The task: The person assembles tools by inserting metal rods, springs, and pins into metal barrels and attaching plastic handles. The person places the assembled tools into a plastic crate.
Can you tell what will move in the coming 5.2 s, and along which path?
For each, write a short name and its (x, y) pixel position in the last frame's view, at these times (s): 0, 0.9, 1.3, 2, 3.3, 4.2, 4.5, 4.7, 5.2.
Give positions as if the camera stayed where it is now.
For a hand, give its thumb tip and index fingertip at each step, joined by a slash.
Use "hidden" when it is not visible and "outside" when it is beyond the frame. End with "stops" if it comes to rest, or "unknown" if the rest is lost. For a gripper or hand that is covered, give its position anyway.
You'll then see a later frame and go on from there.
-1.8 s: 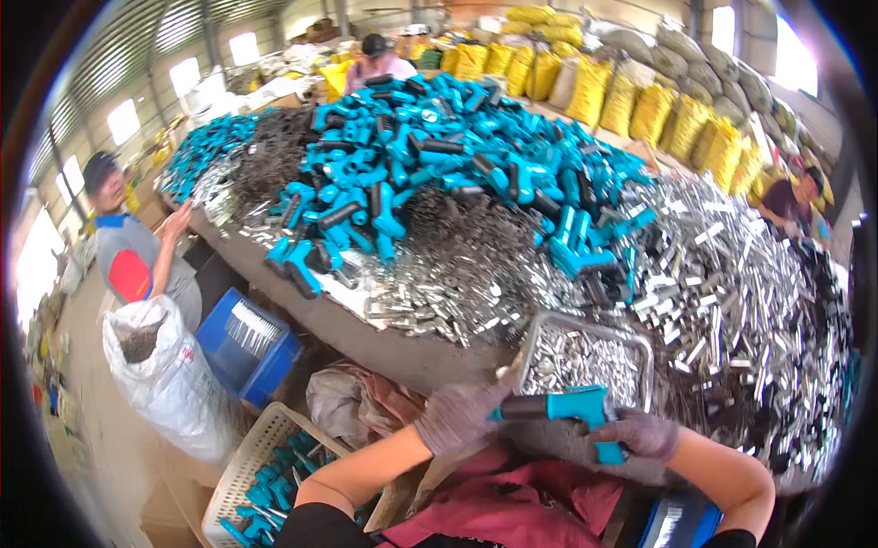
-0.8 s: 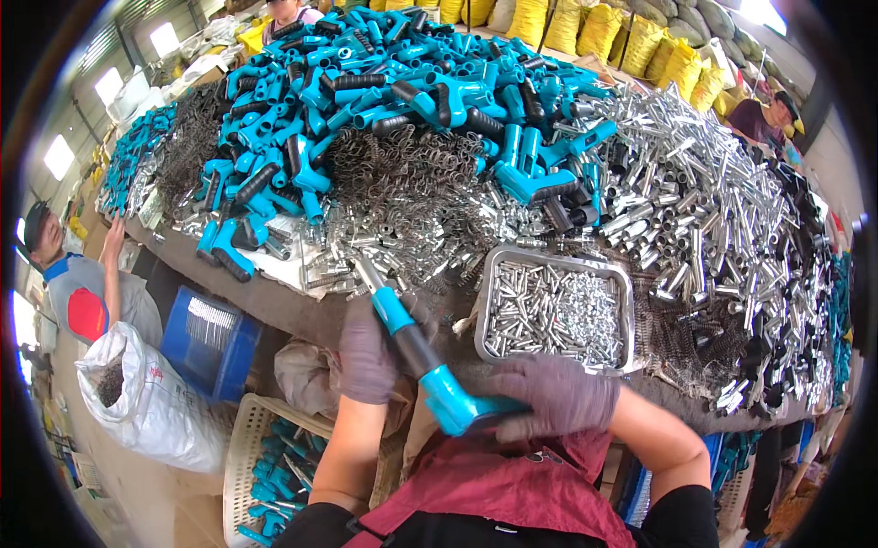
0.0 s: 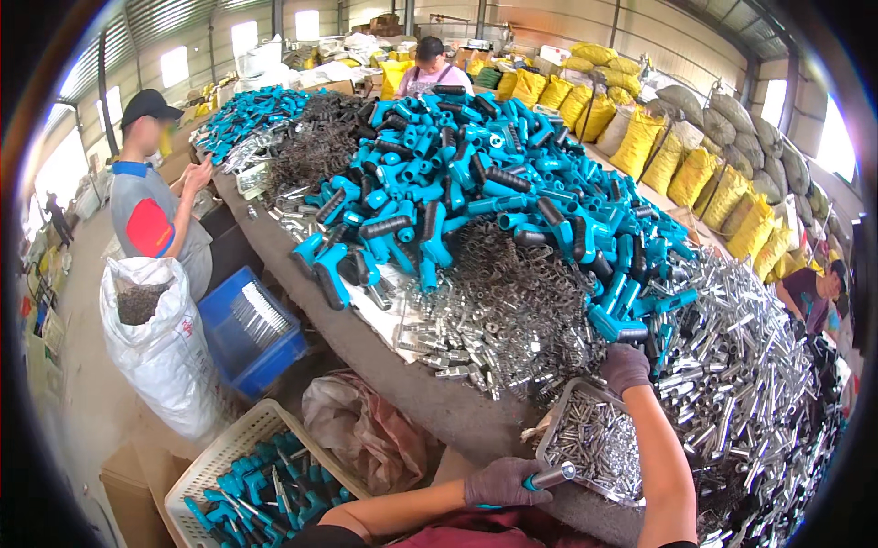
teal pistol-grip tool with metal barrel: (528, 484) (490, 501) (496, 503) (542, 482) (542, 526) outside outside outside outside
left hand: (547, 500)/(552, 476) (571, 480)/(577, 463) (570, 480)/(569, 471) (565, 494)/(569, 471) (559, 535)/(556, 530) outside outside outside outside
right hand: (609, 362)/(611, 357) (631, 435)/(632, 414) (604, 458)/(608, 441) (585, 487)/(594, 463) (590, 529)/(595, 508) outside/(588, 544) outside outside outside

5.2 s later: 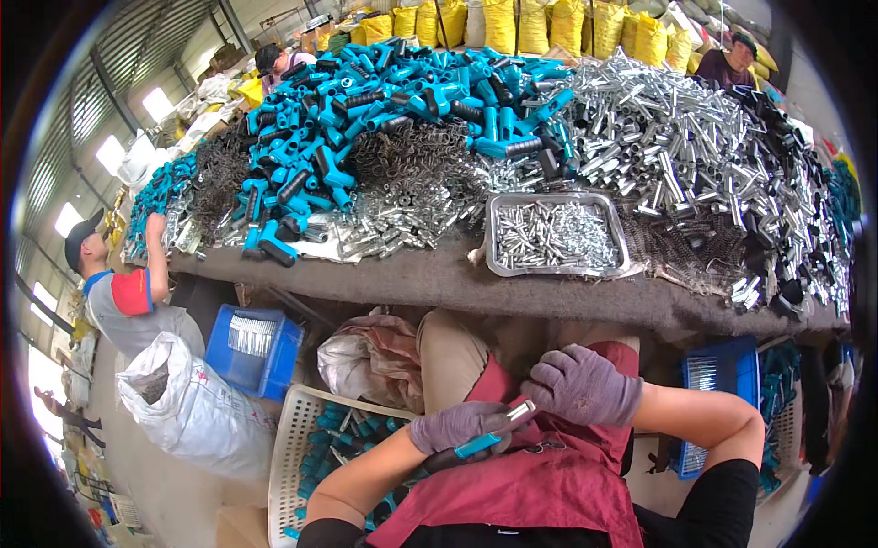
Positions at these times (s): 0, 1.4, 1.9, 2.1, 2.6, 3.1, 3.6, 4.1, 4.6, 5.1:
teal pistol-grip tool with metal barrel: (475, 445) (581, 383) (559, 406) (556, 405) (551, 389) hidden hidden hidden hidden (565, 363)
left hand: (512, 431)/(522, 429) (547, 327)/(557, 325) (475, 388)/(486, 386) (479, 378)/(489, 376) (507, 311)/(516, 308) (568, 346)/(569, 337) (581, 365)/(579, 354) (575, 366)/(573, 356) (532, 346)/(534, 337) (508, 319)/(510, 309)
right hand: (540, 410)/(535, 390) (565, 409)/(565, 380) (566, 406)/(549, 402) (566, 410)/(548, 408) (564, 403)/(545, 405) (547, 388)/(528, 393) (519, 390)/(500, 394) (542, 382)/(526, 386) (550, 373)/(535, 376) (605, 351)/(591, 355)

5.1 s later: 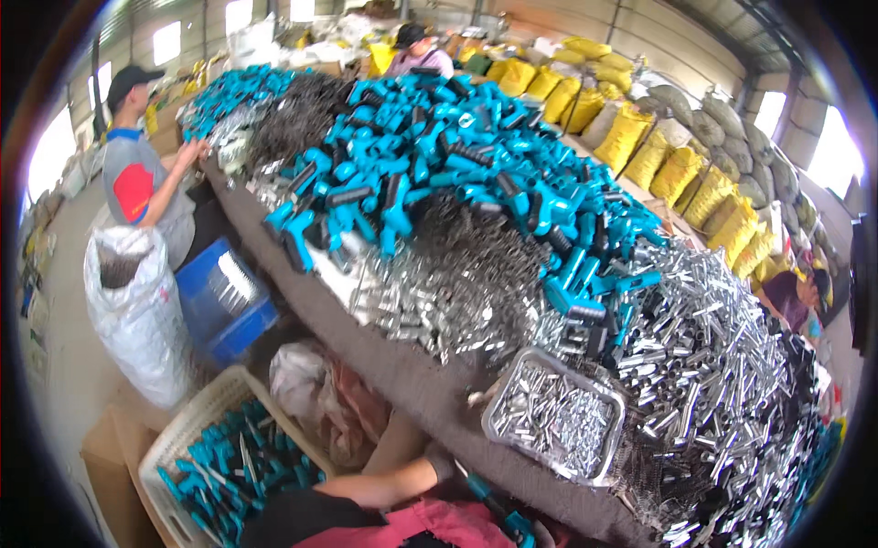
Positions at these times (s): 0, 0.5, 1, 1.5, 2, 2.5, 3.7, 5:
teal pistol-grip tool with metal barrel: (494, 503) (404, 453) (238, 483) hidden hidden hidden hidden hidden
left hand: (469, 436)/(477, 428) (401, 437)/(406, 441) (236, 462)/(237, 465) (210, 504)/(214, 496) (284, 424)/(284, 402) (463, 433)/(477, 420) (480, 429)/(485, 420) (383, 432)/(402, 433)
right hand: (534, 514)/(520, 509) (426, 493)/(432, 458) (424, 508)/(424, 499) (387, 511)/(388, 502) (408, 492)/(414, 477) (622, 346)/(623, 339) (648, 326)/(651, 321) (455, 476)/(459, 444)

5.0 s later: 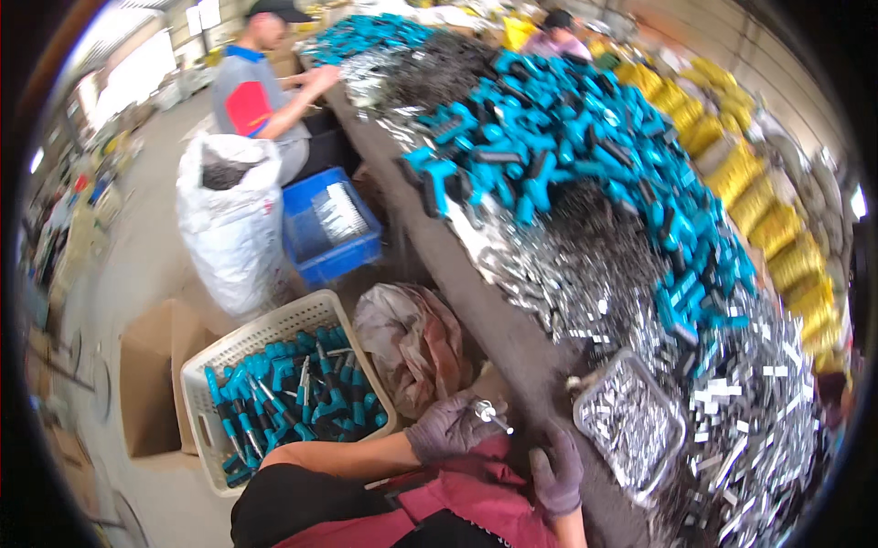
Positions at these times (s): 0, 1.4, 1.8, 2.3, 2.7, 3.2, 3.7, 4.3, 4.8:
slotted metal barrel: (486, 412) (515, 422) (503, 401) (503, 365) (519, 393) (610, 461) (630, 465) (572, 445) (526, 385)
dark coil spring: hidden hidden hidden (629, 258) (666, 377) hidden hidden hidden hidden
left hand: (472, 395)/(490, 401) (508, 436)/(516, 435) (499, 413)/(505, 412) (500, 382)/(503, 376) (510, 409)/(515, 402) (599, 474)/(607, 457) (618, 480)/(625, 461) (559, 455)/(577, 433) (520, 401)/(514, 399)
right hand: (529, 456)/(545, 426) (622, 334)/(624, 326) (582, 249)/(585, 248) (648, 236)/(638, 236) (683, 373)/(677, 366) outside outside (668, 484)/(678, 475) (656, 351)/(661, 342)

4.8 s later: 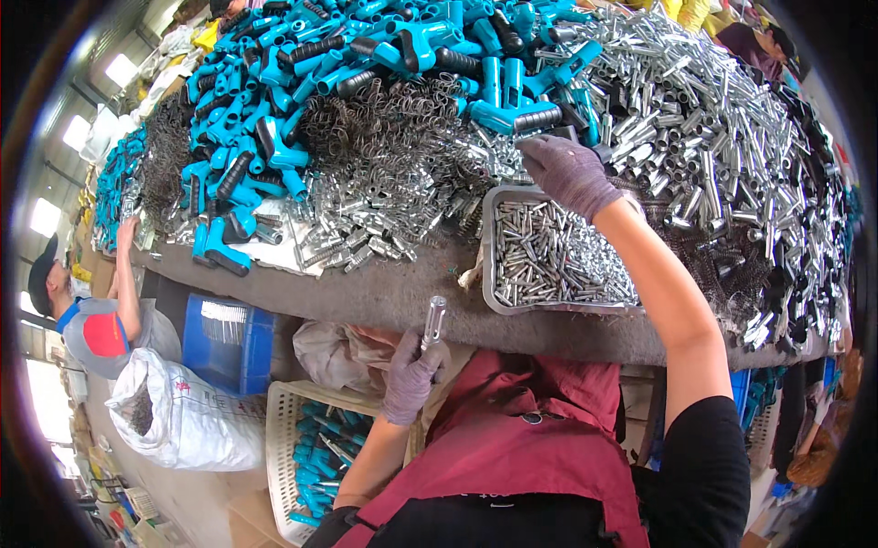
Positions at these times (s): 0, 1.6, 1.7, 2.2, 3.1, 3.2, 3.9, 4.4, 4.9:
slotted metal barrel: (434, 323) (454, 272) (452, 274) (452, 275) (413, 234) (405, 200) (452, 205) (448, 213) (482, 208)
left hand: (441, 343)/(437, 343) (459, 294)/(466, 289) (458, 292)/(468, 290) (459, 305)/(457, 294) (443, 254)/(439, 255) (436, 220)/(437, 218) (472, 235)/(463, 204) (471, 245)/(471, 219) (502, 244)/(494, 217)
right hand: (527, 164)/(525, 150) (566, 138)/(562, 133) (568, 137)/(563, 131) (549, 139)/(544, 137) (522, 136)/(520, 127) (501, 159)/(496, 147) (516, 202)/(518, 192) (524, 239)/(510, 220) (544, 219)/(526, 244)

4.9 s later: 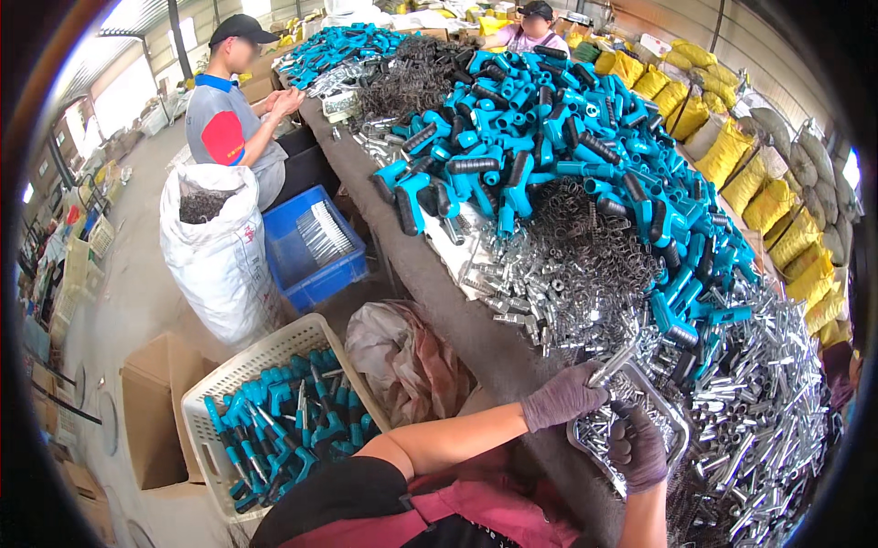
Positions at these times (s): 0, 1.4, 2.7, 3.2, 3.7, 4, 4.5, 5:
slotted metal barrel: (612, 366) (590, 377) (561, 505) (570, 536) (560, 533) (579, 539) (585, 534) (615, 510)
dark coil spring: hidden hidden (594, 507) (584, 539) (579, 541) (604, 546) (611, 538) (613, 475)
left hand: (605, 398)/(611, 378) (583, 387)/(581, 388) (565, 501)/(571, 492) (561, 543)/(566, 532) (544, 536)/(546, 524) (566, 544)/(567, 538) (572, 536)/(572, 534) (602, 515)/(603, 514)
right hand: (643, 404)/(616, 410) (634, 430)/(647, 420) (597, 516)/(607, 499) outside outside (624, 434)/(631, 430) (622, 542)/(626, 543) outside/(631, 547)

